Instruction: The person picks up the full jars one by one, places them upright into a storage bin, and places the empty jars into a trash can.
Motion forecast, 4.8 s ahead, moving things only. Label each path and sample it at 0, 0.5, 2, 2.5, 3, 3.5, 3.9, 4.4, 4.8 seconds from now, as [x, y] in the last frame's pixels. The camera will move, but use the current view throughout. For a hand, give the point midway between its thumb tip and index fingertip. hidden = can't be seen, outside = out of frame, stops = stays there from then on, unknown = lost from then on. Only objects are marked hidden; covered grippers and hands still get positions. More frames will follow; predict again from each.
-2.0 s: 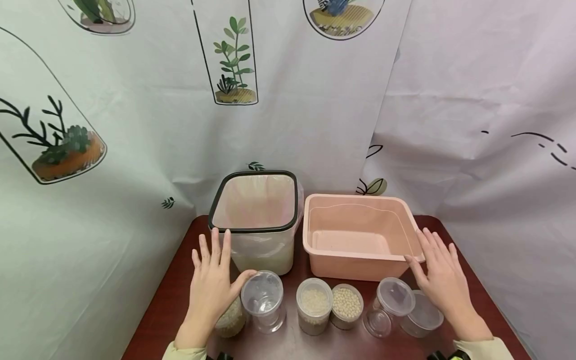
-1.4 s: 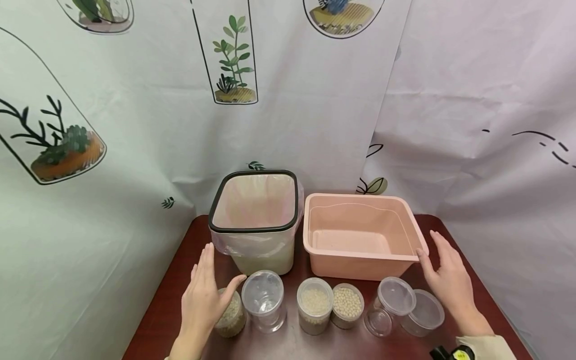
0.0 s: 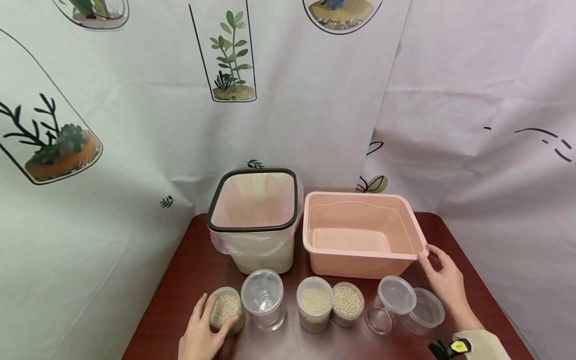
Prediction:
short clear jar of beans: [227, 311] [226, 310] [209, 295] [208, 281] [223, 272] [247, 264] [270, 260] [296, 252] [310, 242]
left hand: [220, 311] [223, 313] [201, 300] [200, 284] [214, 274] [242, 265] [267, 262] [292, 254] [308, 244]

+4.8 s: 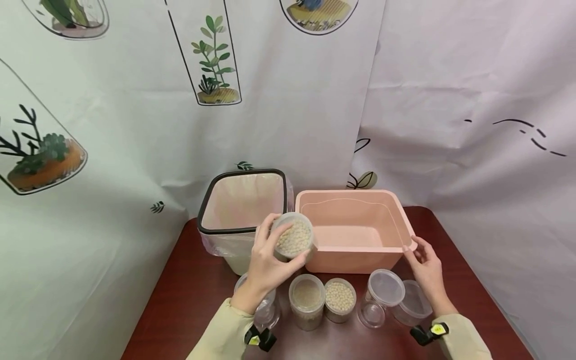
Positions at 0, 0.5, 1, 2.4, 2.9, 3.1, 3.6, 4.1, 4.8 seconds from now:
short clear jar of beans: [294, 238] [304, 229] [312, 222] [326, 228] [326, 233] [321, 241] stops
left hand: [296, 241] [308, 228] [317, 221] [326, 222] [324, 233] [324, 231] [319, 224] [318, 225] [312, 240]

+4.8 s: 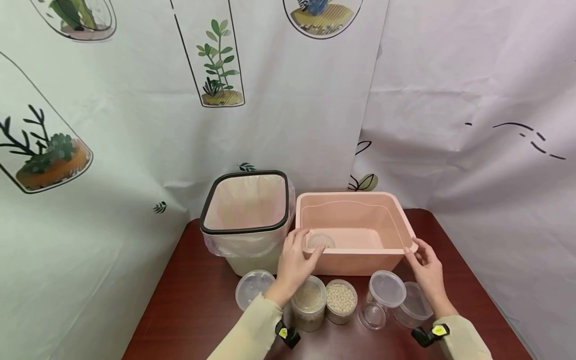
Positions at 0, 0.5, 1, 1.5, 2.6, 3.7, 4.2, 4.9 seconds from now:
tall clear jar of beans: [309, 303] [309, 303] [309, 303] [309, 303] [310, 300] [311, 297] [312, 292] [316, 280]
left hand: [313, 240] [313, 262] [311, 280] [314, 298] [313, 306] [315, 298] [313, 291] [318, 277]

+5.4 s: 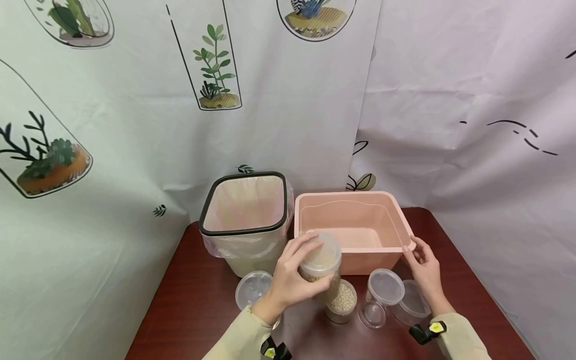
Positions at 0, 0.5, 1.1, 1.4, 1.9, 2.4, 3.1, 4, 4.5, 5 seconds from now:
tall clear jar of beans: [321, 264] [335, 249] [346, 233] [348, 226] [346, 220] [349, 216] [352, 221] [357, 232] [355, 236] [353, 237]
left hand: [323, 262] [336, 242] [349, 222] [351, 216] [349, 211] [352, 205] [354, 212] [360, 235] stops

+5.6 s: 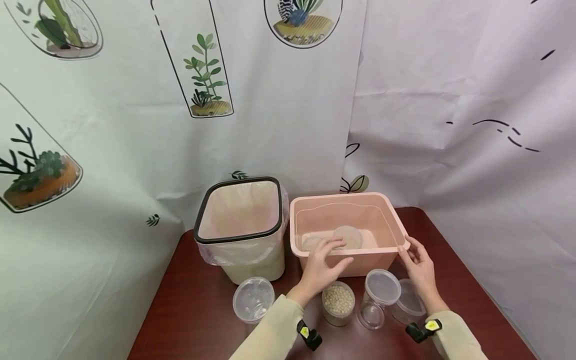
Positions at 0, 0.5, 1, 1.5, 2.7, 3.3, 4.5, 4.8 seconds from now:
short clear jar of beans: [338, 303] [338, 303] [338, 303] [338, 303] [337, 301] [334, 294] [338, 270] [344, 261]
left hand: [347, 255] [342, 278] [336, 297] [339, 310] [340, 310] [337, 300] [340, 276] [344, 268]

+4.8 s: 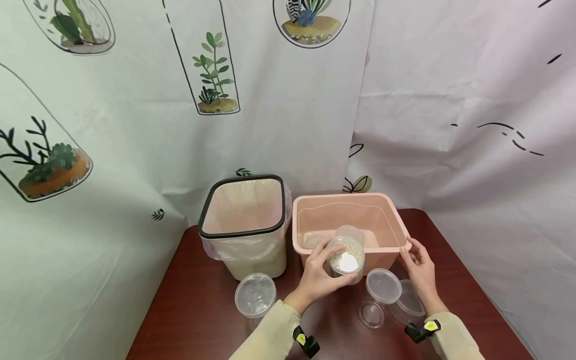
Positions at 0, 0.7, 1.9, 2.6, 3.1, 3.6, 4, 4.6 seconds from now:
short clear jar of beans: [347, 259] [361, 237] [376, 223] [389, 229] [390, 232] [381, 242] stops
left hand: [347, 266] [363, 244] [379, 227] [394, 235] [390, 237] [384, 236] [378, 234] [369, 231]

